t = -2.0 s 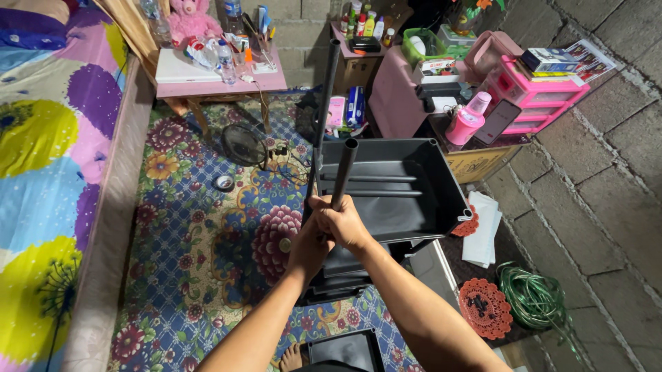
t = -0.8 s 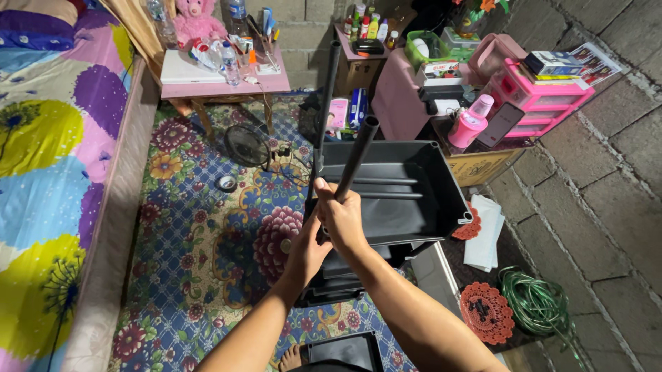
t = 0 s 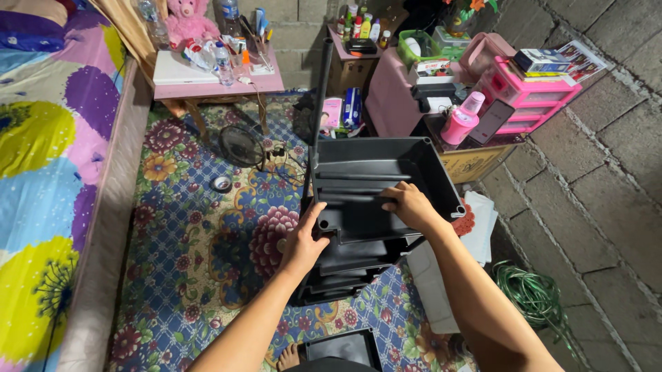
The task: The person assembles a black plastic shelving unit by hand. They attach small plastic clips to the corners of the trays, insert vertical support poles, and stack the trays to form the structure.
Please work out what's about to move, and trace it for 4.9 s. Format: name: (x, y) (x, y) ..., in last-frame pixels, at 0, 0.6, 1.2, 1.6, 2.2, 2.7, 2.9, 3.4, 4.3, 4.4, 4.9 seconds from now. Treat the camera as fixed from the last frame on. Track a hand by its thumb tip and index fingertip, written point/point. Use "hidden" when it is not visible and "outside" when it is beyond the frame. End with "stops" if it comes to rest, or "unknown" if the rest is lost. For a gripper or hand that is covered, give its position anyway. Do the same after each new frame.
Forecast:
black plastic pole: (322, 98) (322, 98) (319, 92) (321, 96) (321, 96) (322, 97) (321, 98) (319, 101) (324, 93) (321, 83) (368, 128)
left hand: (327, 238)/(323, 202) (309, 224)/(313, 197) (325, 158)/(312, 138) (329, 157)/(324, 142) (308, 138)/(322, 140) (321, 157)/(323, 149) (323, 170)/(318, 151) (318, 146)/(325, 141) (321, 166)/(319, 145) stops
right hand: (384, 207)/(381, 194) (368, 183)/(370, 178) (302, 123)/(312, 113) (301, 119)/(308, 125) (303, 110)/(307, 131) (305, 117)/(309, 130) (303, 116)/(312, 131) (296, 118)/(308, 131) (304, 101)/(309, 121) (302, 94)/(307, 114) (367, 141)/(368, 142)

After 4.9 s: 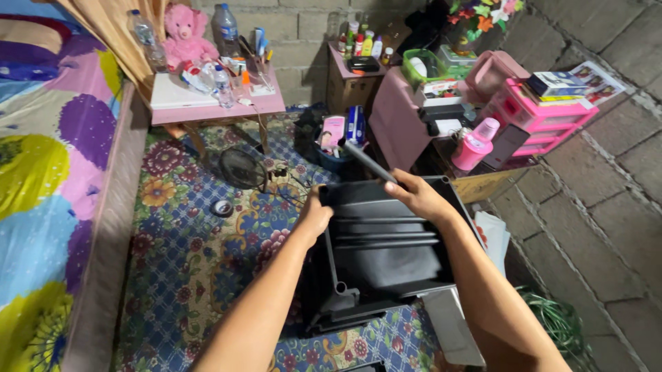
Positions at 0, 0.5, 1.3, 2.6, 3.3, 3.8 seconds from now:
black plastic pole: (385, 175) (378, 222) (369, 227) hidden hidden hidden
bundle of black plastic poles: (383, 228) (383, 228) (383, 228) (388, 234) outside outside
left hand: (332, 209)/(328, 187) (331, 206)/(323, 187) outside outside outside outside
right hand: (384, 188)/(384, 187) (395, 235)/(388, 217) (392, 246)/(389, 204) (402, 253)/(405, 224) outside outside

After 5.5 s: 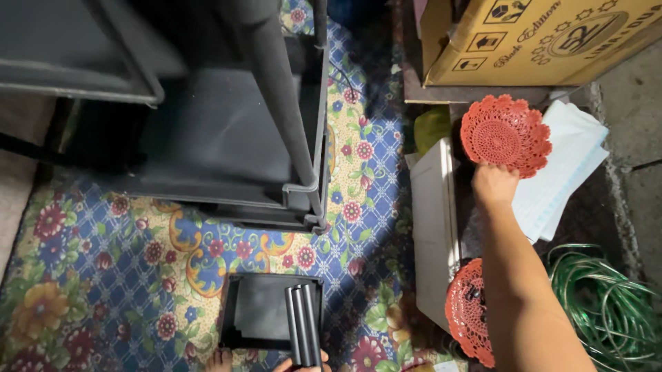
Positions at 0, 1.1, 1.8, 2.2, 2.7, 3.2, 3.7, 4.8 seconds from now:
bundle of black plastic poles: hidden outside (368, 325) (384, 295) (384, 299) (388, 299) (385, 299) (362, 293)
red lace-pattern plastic plate: (505, 137) (394, 275) (391, 270) stops
right hand: (480, 170)/(483, 172) (377, 311)/(378, 305) (351, 346)/(357, 328) (371, 313)/(374, 303) (389, 309)/(387, 304) (402, 311)/(406, 301) (388, 311)/(396, 297) outside

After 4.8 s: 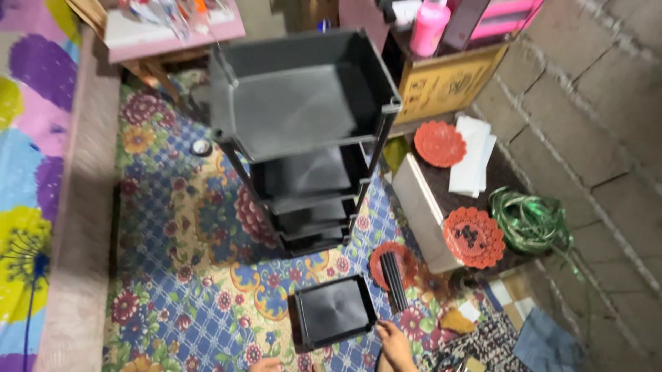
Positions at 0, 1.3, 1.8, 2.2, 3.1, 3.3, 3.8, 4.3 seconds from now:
black plastic shelf tray: (302, 95) (302, 95) (288, 99) (289, 103) (285, 103) (285, 101) (274, 98) (273, 100)
left hand: (295, 335)/(299, 333) (229, 168)/(223, 159) (231, 161)/(226, 153) (233, 165)/(229, 157) (236, 165)/(235, 158) (239, 166)/(237, 158) (235, 165)/(234, 157) (211, 157)/(198, 129)
right hand: (375, 321)/(376, 315) (232, 152)/(229, 140) (207, 155)/(190, 137) (211, 157)/(205, 148) (213, 160)/(200, 147) (216, 160)/(205, 149) (211, 158)/(197, 143) (239, 184)/(243, 182)

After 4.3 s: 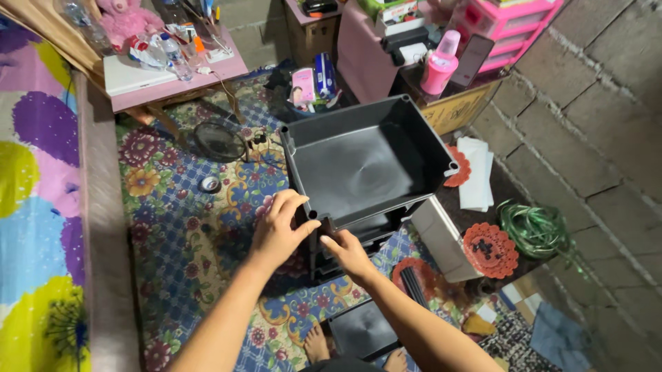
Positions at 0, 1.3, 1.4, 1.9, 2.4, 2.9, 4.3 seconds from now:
black plastic shelf tray: (365, 163) (371, 164) (373, 163) (390, 159) (381, 163) stops
left hand: (316, 223)/(302, 199) (307, 231)/(311, 219) (310, 233)/(314, 218) (414, 208)/(414, 191) (452, 186)/(452, 171) (441, 185)/(442, 175) (443, 185)/(444, 179)
right hand: (322, 238)/(321, 234) (300, 232)/(300, 238) (305, 235)/(301, 235) (443, 221)/(428, 217) (439, 186)/(434, 179) (429, 188)/(427, 183) (428, 190)/(428, 182)

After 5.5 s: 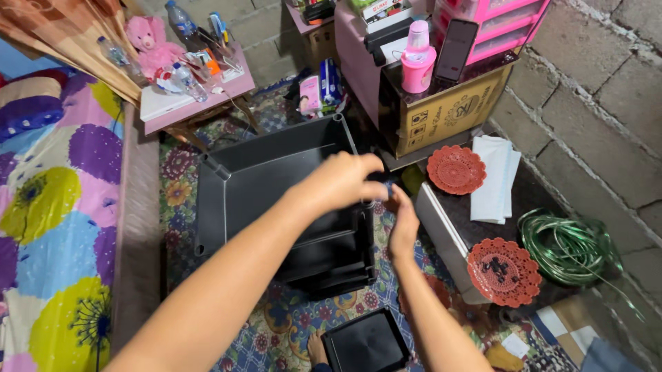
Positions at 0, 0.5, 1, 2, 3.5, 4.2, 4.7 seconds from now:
black plastic shelf tray: (281, 189) (298, 208) (291, 212) (298, 210) (216, 184) (199, 185) (206, 181)
left hand: (377, 194)/(375, 170) (337, 139)/(357, 121) (342, 139)/(352, 133) (347, 138)/(359, 133) (234, 186)/(243, 176) (234, 178)/(238, 167) (233, 175)/(237, 163)
right hand: (401, 202)/(391, 188) (364, 143)/(353, 137) (349, 143)/(341, 143) (353, 143)/(344, 137) (202, 168)/(218, 148) (206, 179)/(209, 153) (204, 174)/(205, 148)

